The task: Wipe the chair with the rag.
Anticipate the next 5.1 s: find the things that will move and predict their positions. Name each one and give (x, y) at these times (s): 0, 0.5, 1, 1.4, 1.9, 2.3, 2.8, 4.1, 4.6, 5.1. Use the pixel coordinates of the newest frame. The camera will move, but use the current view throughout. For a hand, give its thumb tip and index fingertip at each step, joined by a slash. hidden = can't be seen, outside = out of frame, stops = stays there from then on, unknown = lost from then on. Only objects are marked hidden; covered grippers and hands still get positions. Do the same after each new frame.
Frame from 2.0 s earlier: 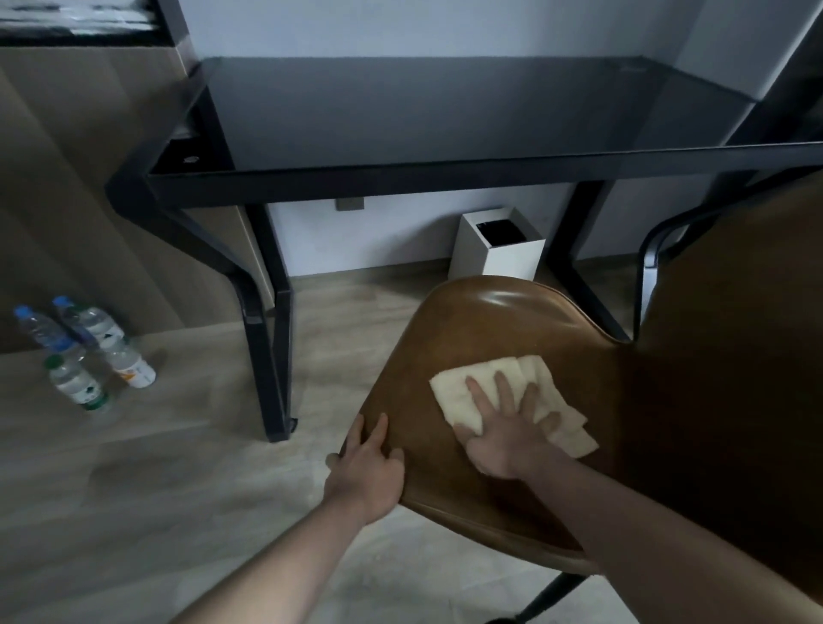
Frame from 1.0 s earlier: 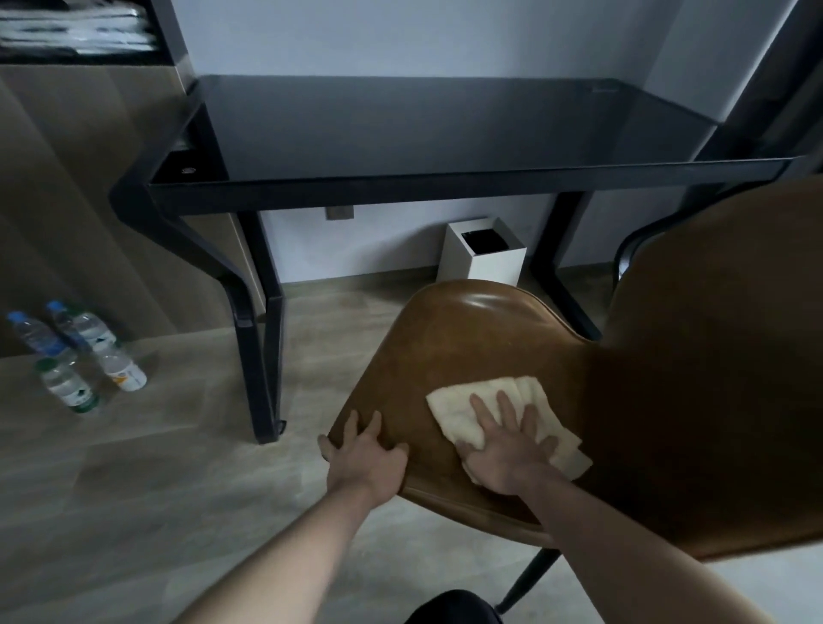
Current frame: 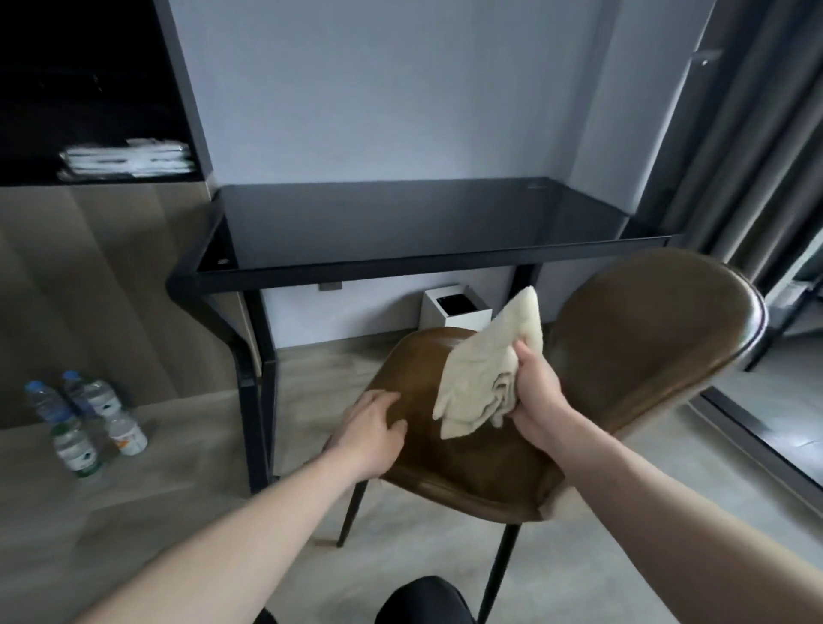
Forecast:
cream rag: (489, 367) (810, 183) outside (628, 347) (631, 284) (610, 316) (626, 283) (595, 314) (622, 296) (561, 356)
brown leather chair: (572, 386) (502, 415) (532, 479) (459, 465) (452, 456) (460, 462) (456, 443) (453, 446) (463, 438) (460, 441)
left hand: (403, 418)/(395, 391) (668, 426)/(634, 372) (589, 434)/(575, 390) (468, 438)/(473, 425) (543, 328)/(520, 389) (505, 329)/(478, 398) (499, 319)/(475, 381) (497, 320)/(480, 382) (497, 319)/(486, 381) (498, 318)/(486, 373)
right hand: (515, 341)/(500, 348) (821, 165)/(816, 148) (811, 289)/outside (594, 402)/(594, 333) (631, 302)/(618, 292) (589, 326)/(584, 301) (634, 274)/(629, 262) (586, 320)/(620, 278) (634, 277)/(634, 265) (602, 334)/(557, 350)

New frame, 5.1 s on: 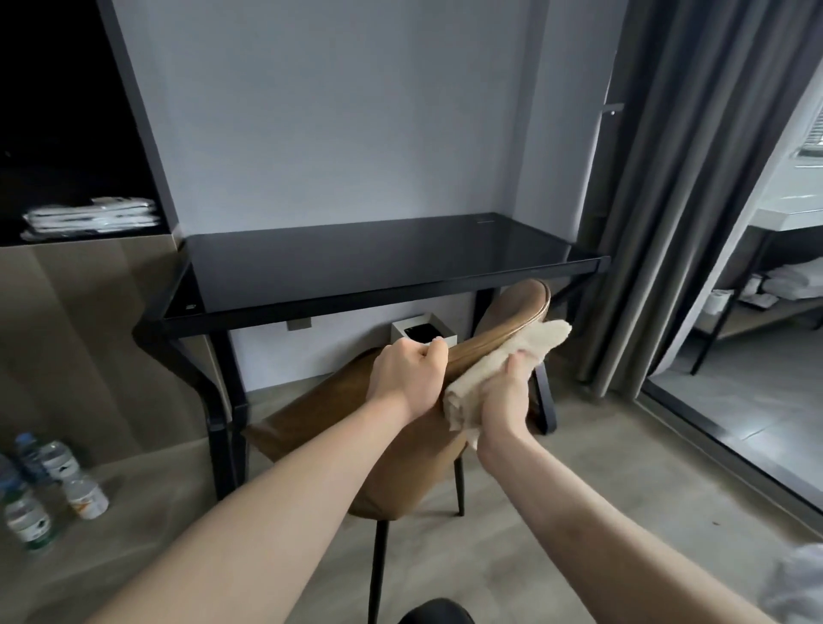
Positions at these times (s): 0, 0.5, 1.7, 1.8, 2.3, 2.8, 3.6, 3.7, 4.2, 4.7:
cream rag: (495, 367) (523, 368) (524, 370) (519, 375) (450, 414) (500, 404) (450, 437) (470, 427) (478, 429) (439, 447)
brown leather chair: (418, 453) (425, 446) (419, 444) (417, 440) (382, 470) (417, 444) (396, 455) (411, 448) (412, 438) (383, 462)
right hand: (521, 344)/(494, 363) (547, 328)/(511, 338) (551, 308)/(517, 320) (542, 307)/(519, 322) (497, 380)/(494, 383) (527, 340)/(503, 346) (491, 387)/(464, 406) (499, 372)/(473, 385) (507, 362)/(483, 370) (514, 392)/(481, 399)

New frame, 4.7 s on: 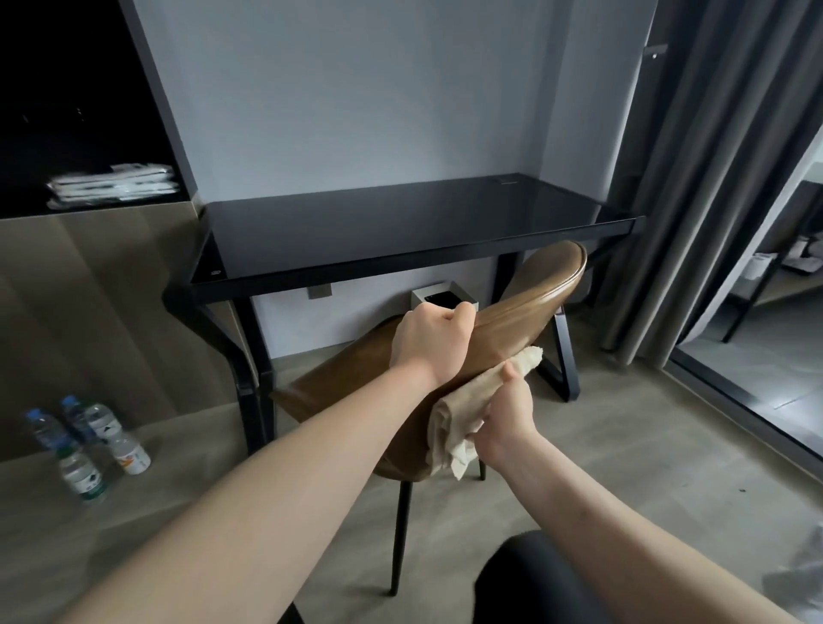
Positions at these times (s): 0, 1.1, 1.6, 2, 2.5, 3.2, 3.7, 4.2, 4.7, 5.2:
cream rag: (467, 409) (510, 355) (543, 315) (549, 312) (527, 327) (557, 311) (500, 348) (521, 361) (441, 422) (501, 408)
brown leather chair: (414, 422) (450, 395) (443, 410) (421, 420) (425, 424) (433, 412) (411, 423) (432, 402) (429, 395) (457, 380)
left hand: (462, 305)/(451, 353) (465, 305)/(453, 347) (456, 312)/(441, 360) (426, 319)/(404, 372) (425, 319)/(417, 375) (425, 322)/(405, 366) (427, 322)/(403, 367) (436, 314)/(418, 357) stops
right hand: (547, 355)/(509, 363) (519, 348)/(537, 328) (508, 347)/(510, 295) (552, 280)/(546, 306) (496, 312)/(479, 308) (564, 255)/(554, 258) (509, 339)/(568, 302) (560, 305)/(519, 327) (503, 370)/(492, 376) (521, 353)/(497, 365)

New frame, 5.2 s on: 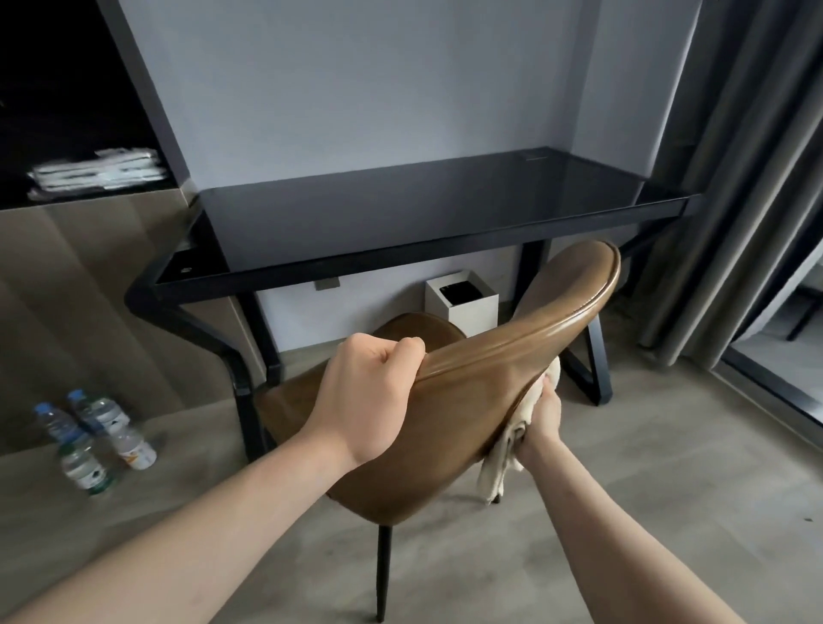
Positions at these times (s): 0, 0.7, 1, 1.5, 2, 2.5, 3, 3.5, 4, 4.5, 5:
cream rag: (512, 435) (394, 494) (460, 479) (445, 498) (373, 571) (368, 579) (425, 528) (514, 408) (491, 449) (530, 387) (509, 393)
brown leather chair: (437, 431) (442, 431) (440, 434) (438, 420) (440, 422) (431, 409) (407, 461) (425, 442) (435, 425) (394, 467) (398, 457)
left hand: (418, 338)/(379, 394) (415, 344)/(375, 390) (412, 331)/(385, 394) (420, 338)/(384, 383) (419, 337)/(387, 379) (415, 343)/(391, 377) (412, 338)/(375, 400) (410, 338)/(376, 398) (419, 340)/(376, 384) (337, 363)/(292, 424) (558, 321)/(531, 325)
right hand: (539, 369)/(510, 382) (465, 457)/(420, 470) (517, 415)/(477, 424) (499, 438)/(457, 444) (406, 493)/(383, 506) (399, 515)/(380, 535) (473, 480)/(450, 486) (545, 386)/(547, 369) (538, 393)/(502, 406) (550, 375)/(575, 338) (540, 373)/(543, 350)

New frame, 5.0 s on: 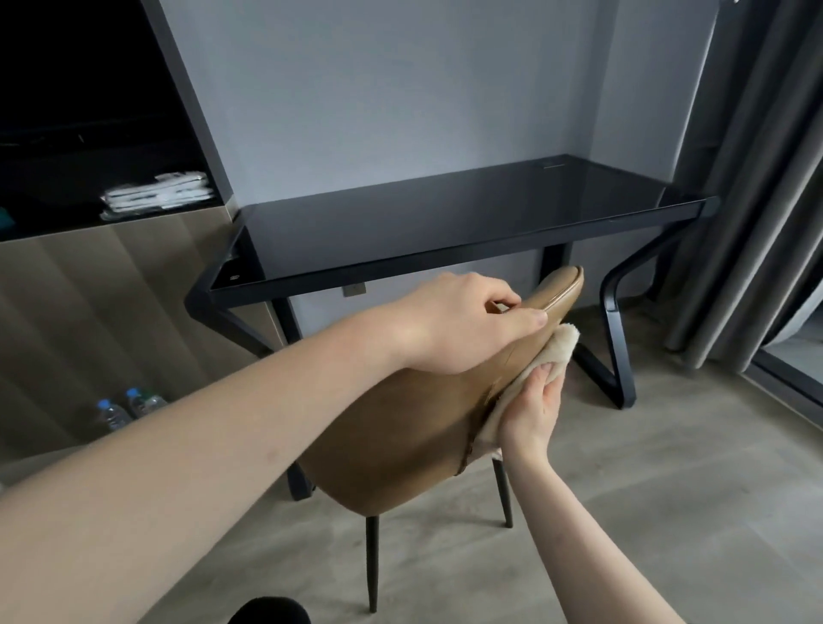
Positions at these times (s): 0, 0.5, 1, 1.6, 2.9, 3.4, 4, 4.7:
cream rag: (521, 382) (570, 318) (541, 377) (520, 370) (483, 444) (525, 358) (505, 381) (535, 319)
brown leather chair: (418, 425) (412, 434) (430, 426) (415, 407) (433, 376) (405, 395) (415, 383) (409, 382)
left hand: (550, 309)/(532, 315) (529, 297)/(526, 319) (545, 316)/(512, 355) (511, 337)/(517, 337) (483, 330)/(498, 328) (492, 328)/(507, 328) (514, 303)/(483, 328) (460, 269)/(498, 298)
right hand: (548, 363)/(552, 343) (585, 306)/(583, 279) (574, 315)/(564, 303) (545, 328)/(541, 315) (505, 408)/(492, 417) (547, 324)/(536, 323) (533, 338)/(512, 342) (554, 294)/(568, 271)

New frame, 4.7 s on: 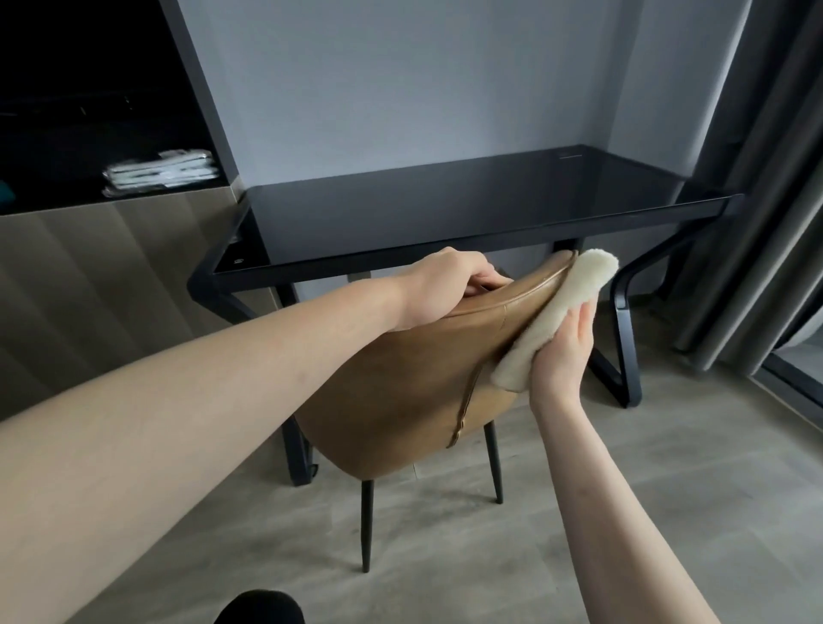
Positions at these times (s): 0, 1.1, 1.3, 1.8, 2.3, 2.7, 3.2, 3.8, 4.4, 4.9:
cream rag: (550, 318) (531, 328) (543, 332) (429, 408) (466, 402) (519, 369) (413, 458) (468, 438) (385, 489) (453, 428)
brown leather chair: (418, 380) (407, 382) (416, 375) (415, 366) (420, 379) (417, 372) (415, 381) (420, 377) (402, 382) (394, 375)
left hand: (476, 262)/(514, 294) (474, 270)/(504, 292) (476, 264)/(513, 292) (479, 270)/(516, 301) (476, 270)/(522, 300) (474, 271)/(517, 303) (484, 281)/(512, 313) (504, 281)/(484, 311) (502, 270)/(470, 301) (327, 338)/(334, 351)
right hand: (573, 292)/(588, 268) (546, 310)/(546, 296) (564, 295)/(549, 288) (449, 383)/(489, 397) (483, 381)/(509, 375) (533, 338)/(526, 336) (458, 416)/(424, 432) (513, 394)/(490, 405) (424, 444)/(408, 453) (485, 398)/(474, 409)

